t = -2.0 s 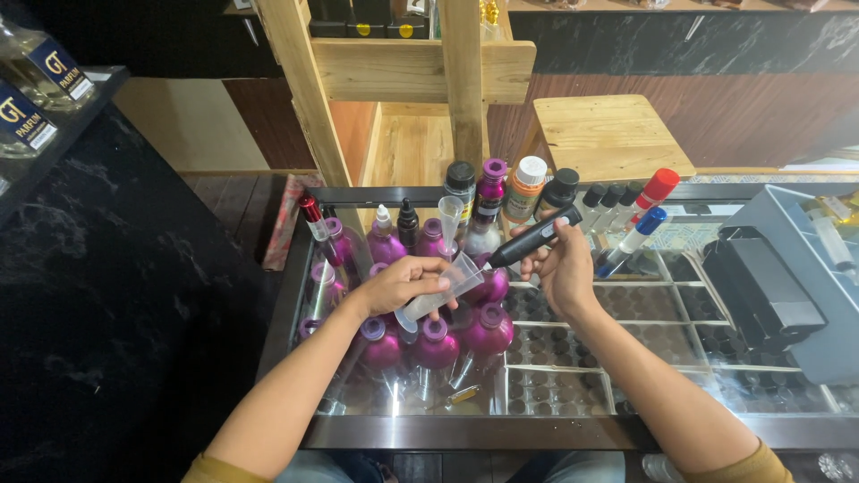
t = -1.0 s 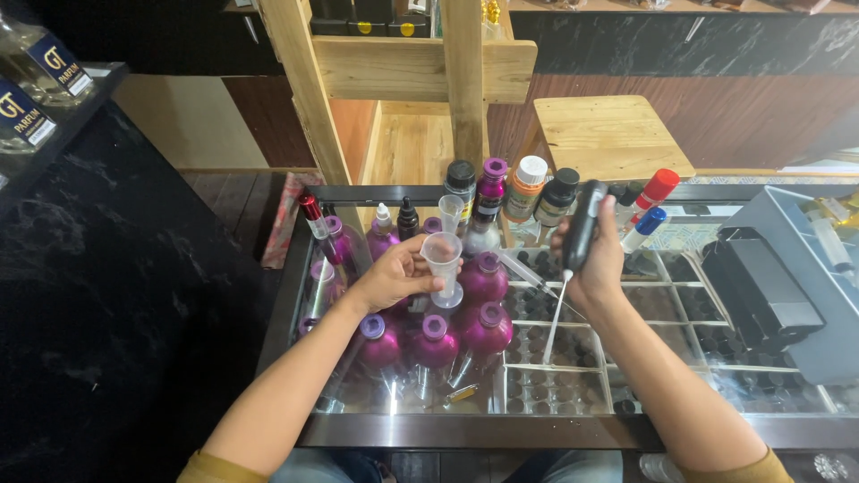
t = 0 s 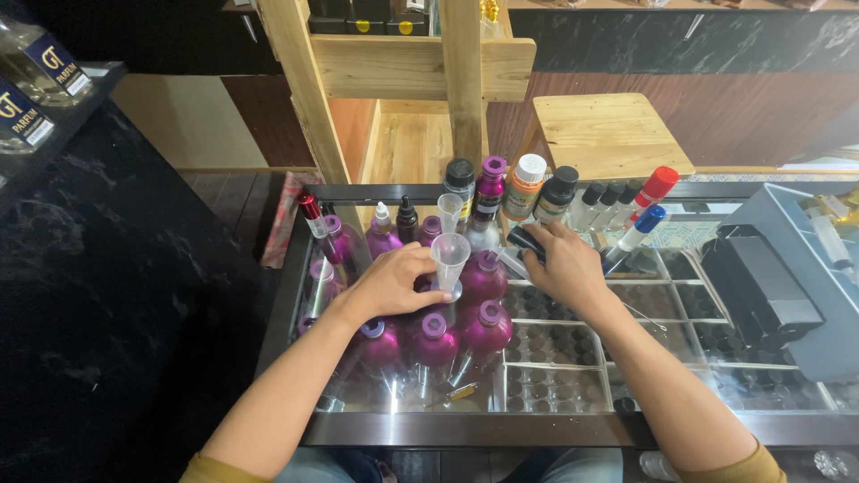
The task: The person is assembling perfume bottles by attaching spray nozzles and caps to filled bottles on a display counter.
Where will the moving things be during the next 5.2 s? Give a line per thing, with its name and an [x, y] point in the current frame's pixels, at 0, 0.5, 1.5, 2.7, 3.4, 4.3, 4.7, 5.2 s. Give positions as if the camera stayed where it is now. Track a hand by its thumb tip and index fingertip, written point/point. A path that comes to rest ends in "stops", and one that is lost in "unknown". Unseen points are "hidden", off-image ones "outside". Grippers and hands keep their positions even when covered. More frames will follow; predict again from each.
clear plastic measuring cup: [450, 263] [452, 262] [479, 224] stops
black handheld electric mixer: [529, 241] [533, 243] [552, 258] stops
small clear glass perfume bottle: [323, 240] [323, 240] [323, 240] [318, 230] [460, 297] [459, 295] [451, 293] [453, 290]
red metallic cap: [310, 207] [310, 207] [310, 207] [307, 206] [465, 274] [464, 269] [476, 275] [477, 280]
left hand: [453, 303]/[433, 286] [449, 302]/[430, 287] [422, 261]/[418, 258] [338, 213]/[288, 209] [479, 295]/[477, 265] [474, 288]/[477, 264] [465, 288]/[479, 294] [467, 287]/[459, 308]
right hand: [528, 256]/[527, 229] [519, 251]/[529, 228] [471, 291]/[472, 267] [469, 289]/[469, 262] [476, 290]/[473, 264] [484, 281]/[468, 251] [479, 282]/[469, 262] [481, 288]/[478, 276]

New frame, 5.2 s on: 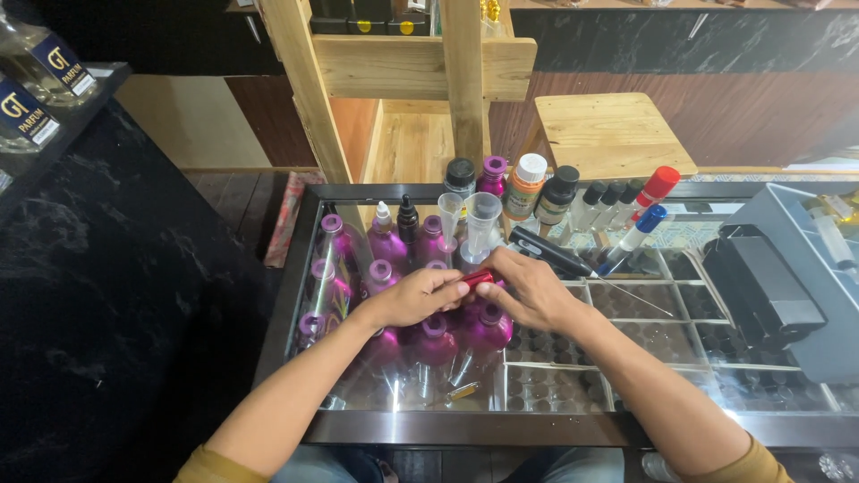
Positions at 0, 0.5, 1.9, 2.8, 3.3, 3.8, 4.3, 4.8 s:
red metallic cap: [478, 279] [478, 277] [503, 255] stops
silver spray nozzle: hidden hidden [483, 274] [462, 278] [457, 272] stops
left hand: [468, 286]/[460, 307] [465, 282]/[458, 304] [465, 291]/[469, 297] [472, 314]/[477, 283] [468, 303]/[470, 272] [467, 280]/[481, 254] [474, 280]/[473, 260] [464, 278]/[467, 257]
right hand: [481, 287]/[479, 275] [482, 290]/[477, 257] [507, 257]/[499, 238] [505, 264]/[501, 241] [471, 307]/[454, 281] [466, 303]/[452, 290] [464, 306]/[453, 295] [465, 305]/[452, 285]

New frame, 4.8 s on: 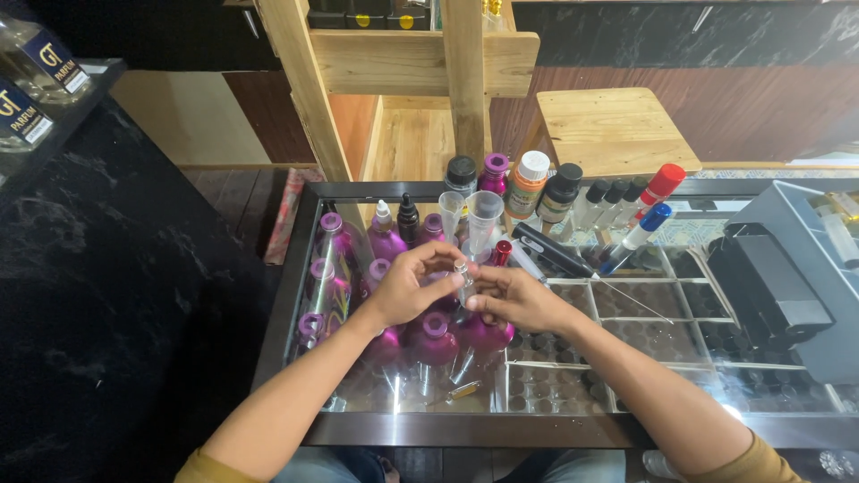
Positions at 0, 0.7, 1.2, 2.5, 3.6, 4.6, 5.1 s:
silver spray nozzle: [460, 267] [458, 265] [453, 266] [421, 257] stops
left hand: [466, 280]/[469, 258] [461, 276]/[462, 257] [465, 281]/[458, 253] [430, 272]/[421, 255] [428, 255]/[391, 255] [464, 291]/[463, 272] [463, 293]/[462, 274]
right hand: [467, 306]/[454, 286] [466, 305]/[454, 291] [467, 309]/[455, 294] [473, 307]/[462, 296] [474, 307]/[463, 292] [478, 301]/[469, 265] [528, 231]/[533, 226]

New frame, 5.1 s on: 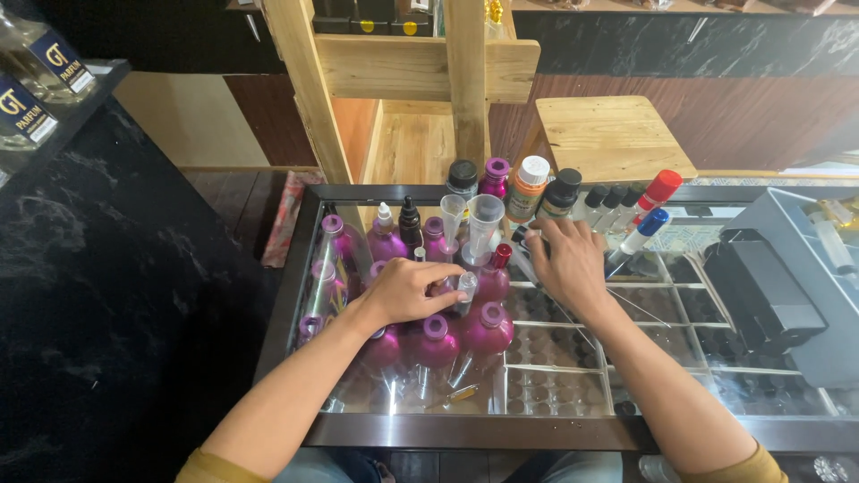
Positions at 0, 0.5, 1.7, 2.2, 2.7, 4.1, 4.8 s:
small clear plastic funnel: hidden [549, 231] [470, 268] [469, 269] [471, 271] [485, 276] [485, 275]
left hand: [463, 294]/[463, 275] [463, 293]/[462, 277] [462, 294]/[463, 277] [462, 291]/[463, 278] [461, 293]/[464, 280] [468, 270]/[458, 227] [477, 262]/[464, 238]
right hand: [528, 234]/[533, 229] [546, 233]/[541, 221] [493, 283]/[481, 274] [479, 302]/[482, 295] [470, 307]/[486, 295] [479, 312]/[491, 293] [481, 309]/[490, 293]

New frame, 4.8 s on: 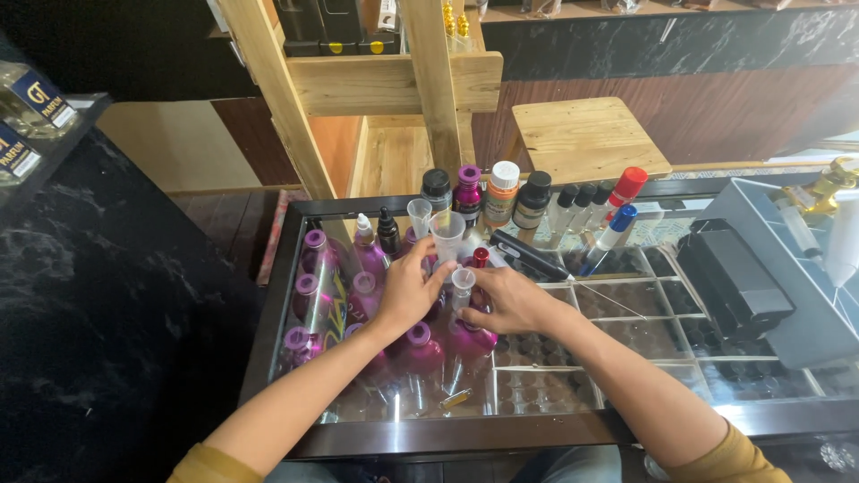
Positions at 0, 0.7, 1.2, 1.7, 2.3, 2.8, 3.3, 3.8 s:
clear plastic measuring cup: [447, 239] [423, 264] [418, 269] [413, 262] [412, 259] [414, 251] stops
left hand: [454, 267]/[440, 244] [446, 286]/[426, 254] [428, 286]/[430, 253] [419, 279]/[408, 248] [424, 275]/[403, 243] [419, 262]/[409, 240] stops

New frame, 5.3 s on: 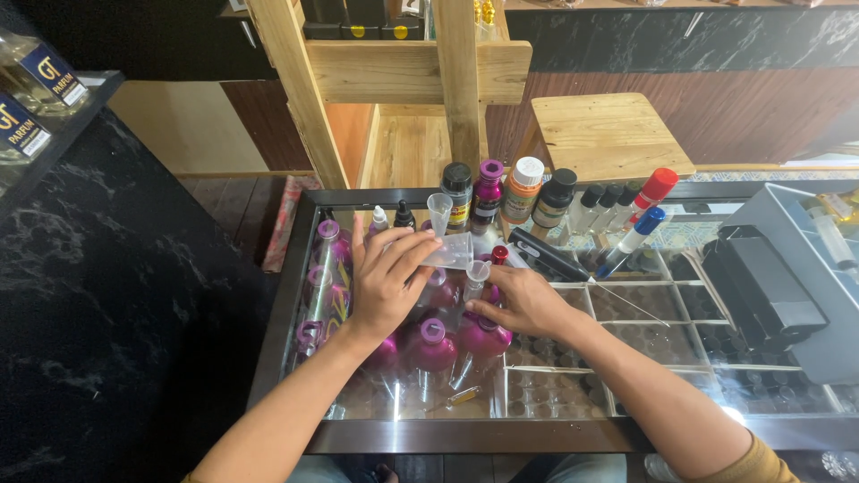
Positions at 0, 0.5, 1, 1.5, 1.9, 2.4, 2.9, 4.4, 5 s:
right hand: [468, 304]/[482, 292] [468, 305]/[482, 293] [468, 305]/[481, 294] [467, 304]/[481, 293] [468, 304]/[481, 293] [480, 289]/[472, 270] stops

